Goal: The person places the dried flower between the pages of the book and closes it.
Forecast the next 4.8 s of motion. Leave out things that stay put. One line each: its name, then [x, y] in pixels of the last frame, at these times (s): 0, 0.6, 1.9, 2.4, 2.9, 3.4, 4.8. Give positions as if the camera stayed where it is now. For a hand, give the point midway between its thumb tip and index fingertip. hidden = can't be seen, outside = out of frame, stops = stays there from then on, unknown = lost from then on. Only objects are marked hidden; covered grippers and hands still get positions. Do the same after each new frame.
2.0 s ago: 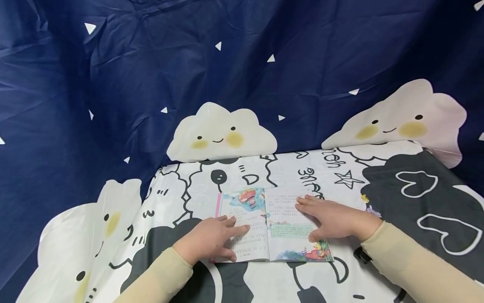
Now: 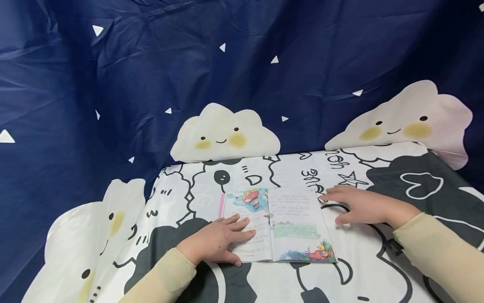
yellow and black dried flower: [369, 199] [369, 199] [369, 199] [370, 199] [367, 200] [345, 197] [293, 214]
right hand: [332, 210] [352, 200] [373, 197] [375, 198] [371, 197] [350, 195] [298, 211]

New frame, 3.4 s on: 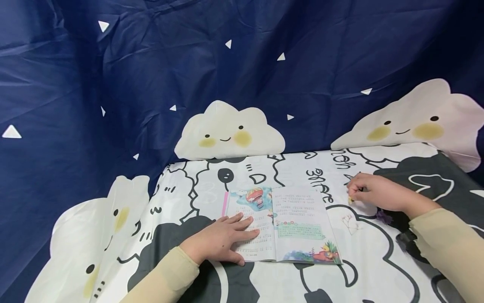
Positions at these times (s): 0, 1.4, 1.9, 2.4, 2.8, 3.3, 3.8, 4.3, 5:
yellow and black dried flower: [352, 199] [297, 215] stops
right hand: [356, 196] [303, 211] [302, 212] [304, 205] [313, 196] [317, 194] [318, 193] [323, 191] [316, 182]

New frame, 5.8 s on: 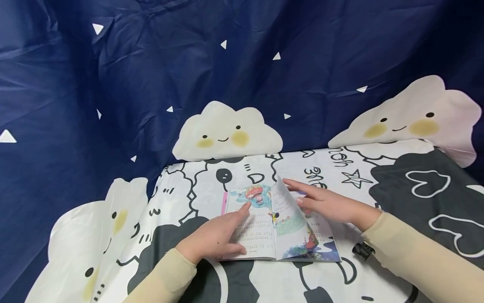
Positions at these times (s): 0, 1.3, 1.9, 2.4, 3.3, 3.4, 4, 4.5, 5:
left hand: [254, 227] [242, 228] [252, 237] [258, 240] stops
right hand: [295, 189] [273, 227] [273, 235] [274, 236] [320, 219] [327, 218] [351, 212] [358, 213] [358, 213]

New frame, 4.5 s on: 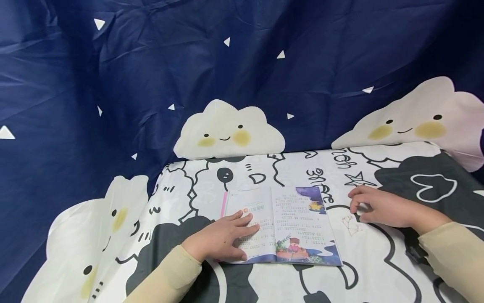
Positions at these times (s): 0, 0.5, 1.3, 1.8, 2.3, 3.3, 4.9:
thin pink dried flower sprig: [352, 224] [351, 224] [349, 222] [324, 216] [300, 221] [292, 220] [292, 220]
right hand: [360, 216] [361, 217] [357, 211] [334, 207] [312, 210] [310, 204] [321, 193]

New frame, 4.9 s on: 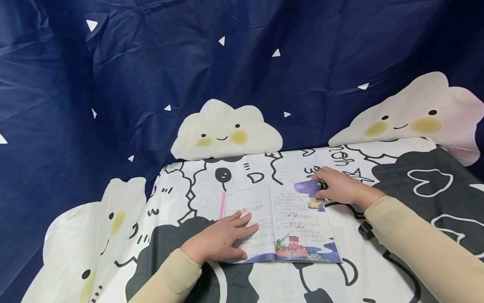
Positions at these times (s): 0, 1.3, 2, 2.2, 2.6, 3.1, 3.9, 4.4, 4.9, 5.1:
right hand: [319, 191] [307, 184] [282, 201] [279, 208] [277, 217] [277, 226] [277, 227] [289, 221] [310, 211] [323, 207]

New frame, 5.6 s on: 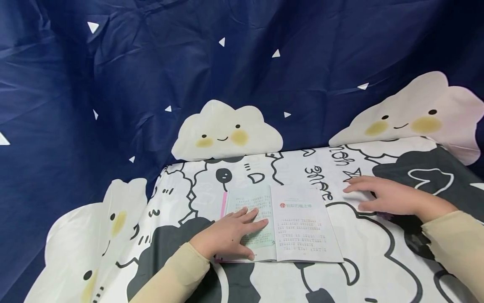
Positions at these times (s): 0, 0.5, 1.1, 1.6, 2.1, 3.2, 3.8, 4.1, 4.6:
right hand: [355, 200] [379, 200] [386, 208] stops

